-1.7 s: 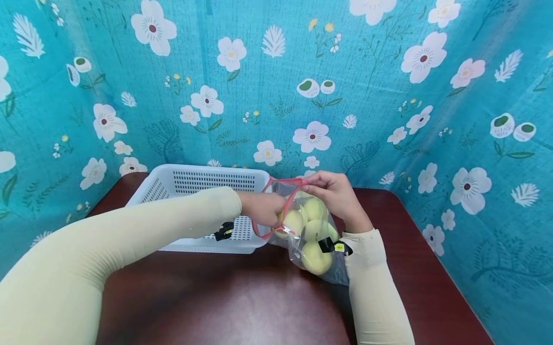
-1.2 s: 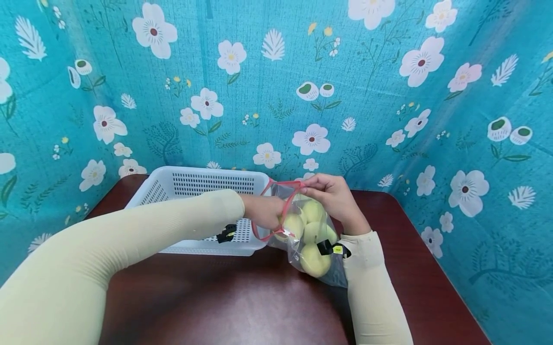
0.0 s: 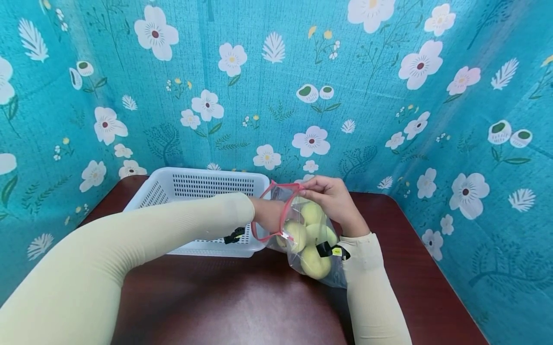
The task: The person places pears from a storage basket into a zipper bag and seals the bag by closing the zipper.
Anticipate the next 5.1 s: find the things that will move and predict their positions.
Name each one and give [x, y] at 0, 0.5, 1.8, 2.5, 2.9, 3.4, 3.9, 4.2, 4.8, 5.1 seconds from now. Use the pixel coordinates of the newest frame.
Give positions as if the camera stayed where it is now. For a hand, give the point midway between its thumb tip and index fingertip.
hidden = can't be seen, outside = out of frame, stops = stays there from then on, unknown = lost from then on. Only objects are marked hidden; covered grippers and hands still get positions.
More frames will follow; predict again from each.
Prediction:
clear Mickey zipper bag with red seal: [307, 235] [309, 235] [307, 236] [299, 237] [303, 237] [294, 236] [287, 228] [289, 229] [299, 230] [307, 232]
yellow-green pear: [293, 237] [293, 242] [289, 248] [289, 248] [289, 248] [289, 248] [289, 248] [289, 248] [300, 250] [306, 251]
left hand: [300, 230] [301, 239] [289, 221] [272, 185] [281, 187] [277, 183] [279, 188] [283, 191] [285, 184] [286, 185]
right hand: [304, 191] [304, 191] [303, 192] [302, 194] [294, 199] [301, 216] [288, 247] [290, 249] [315, 239] [333, 239]

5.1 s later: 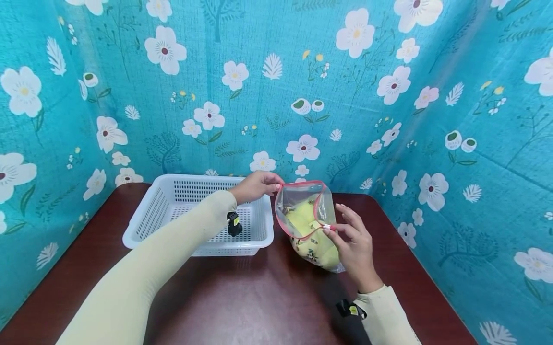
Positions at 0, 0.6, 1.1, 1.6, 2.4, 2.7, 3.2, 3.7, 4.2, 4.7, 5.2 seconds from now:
clear Mickey zipper bag with red seal: [308, 226] [319, 223] [325, 225] [326, 237] [320, 237] [320, 234] [317, 236] [322, 239] [326, 246] [329, 247] [331, 247]
yellow-green pear: [304, 244] [304, 232] [301, 238] [303, 254] [300, 255] [299, 252] [301, 255] [307, 261] [316, 270] [322, 274] [326, 271]
left hand: [288, 187] [291, 185] [291, 192] [290, 206] [282, 201] [282, 196] [310, 190] [363, 191] [373, 198] stops
right hand: [332, 230] [363, 216] [385, 204] [391, 206] [378, 204] [377, 198] stops

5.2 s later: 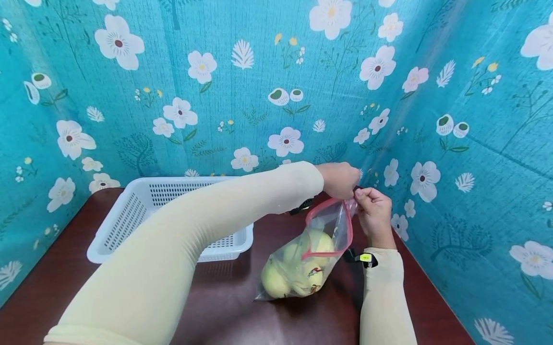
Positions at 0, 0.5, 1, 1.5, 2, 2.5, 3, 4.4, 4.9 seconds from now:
clear Mickey zipper bag with red seal: [311, 251] [307, 247] [307, 245] [307, 244] [303, 239] [312, 244] [315, 247] stops
yellow-green pear: [311, 274] [301, 273] [299, 269] [298, 266] [291, 256] [300, 264] [302, 271] [300, 267] [298, 263]
left hand: [356, 196] [350, 195] [346, 194] [344, 194] [340, 190] [349, 199] [352, 206] [344, 206] [341, 204]
right hand: [361, 192] [364, 190] [366, 191] [367, 196] [351, 191] [362, 198] [366, 203] [373, 203] [377, 203]

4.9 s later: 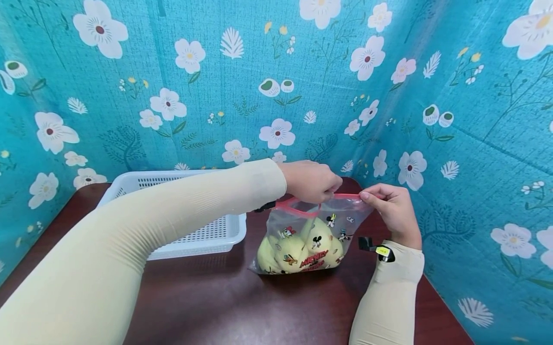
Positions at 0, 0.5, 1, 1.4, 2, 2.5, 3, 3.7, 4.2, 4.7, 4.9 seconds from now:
yellow-green pear: [291, 254] [290, 251] [289, 249] [288, 248] [286, 244] [286, 243] [286, 243] [286, 241] stops
left hand: [333, 195] [331, 195] [330, 194] [326, 193] [320, 190] [320, 189] [321, 193] [322, 192] [315, 189] [309, 187] [307, 187]
right hand: [367, 193] [370, 194] [373, 194] [374, 194] [373, 193] [343, 188] [327, 190] stops

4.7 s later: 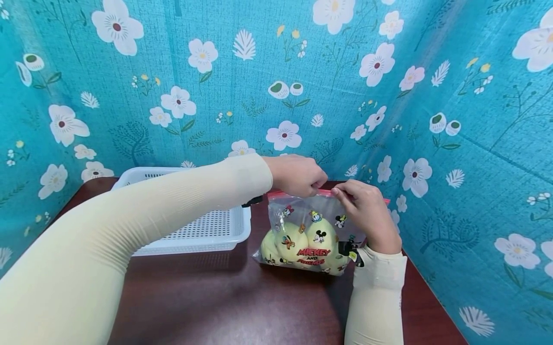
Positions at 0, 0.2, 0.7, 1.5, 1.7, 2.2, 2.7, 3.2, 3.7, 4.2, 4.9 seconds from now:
left hand: [318, 189] [316, 189] [311, 188] [305, 187] [303, 185] [299, 185] [295, 185] [291, 184] [287, 184] [283, 183] [279, 183]
right hand: [338, 195] [339, 195] [340, 194] [340, 193] [341, 193] [341, 193] [341, 192] [341, 192] [341, 193] [341, 192] [366, 199]

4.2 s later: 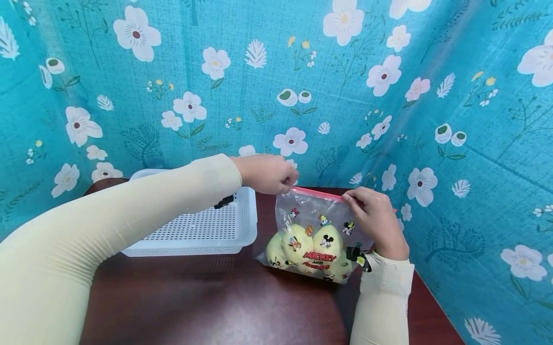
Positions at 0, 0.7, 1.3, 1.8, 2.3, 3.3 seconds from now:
clear Mickey zipper bag with red seal: [317, 236] [319, 234] [321, 236] [329, 260] [320, 248] hidden
yellow-green pear: [297, 243] [296, 242] [295, 246] [300, 273] [299, 259] hidden
left hand: [291, 188] [288, 187] [282, 198] [287, 212] [285, 200] unknown
right hand: [348, 198] [373, 206] [386, 219] [405, 241] [380, 216] unknown

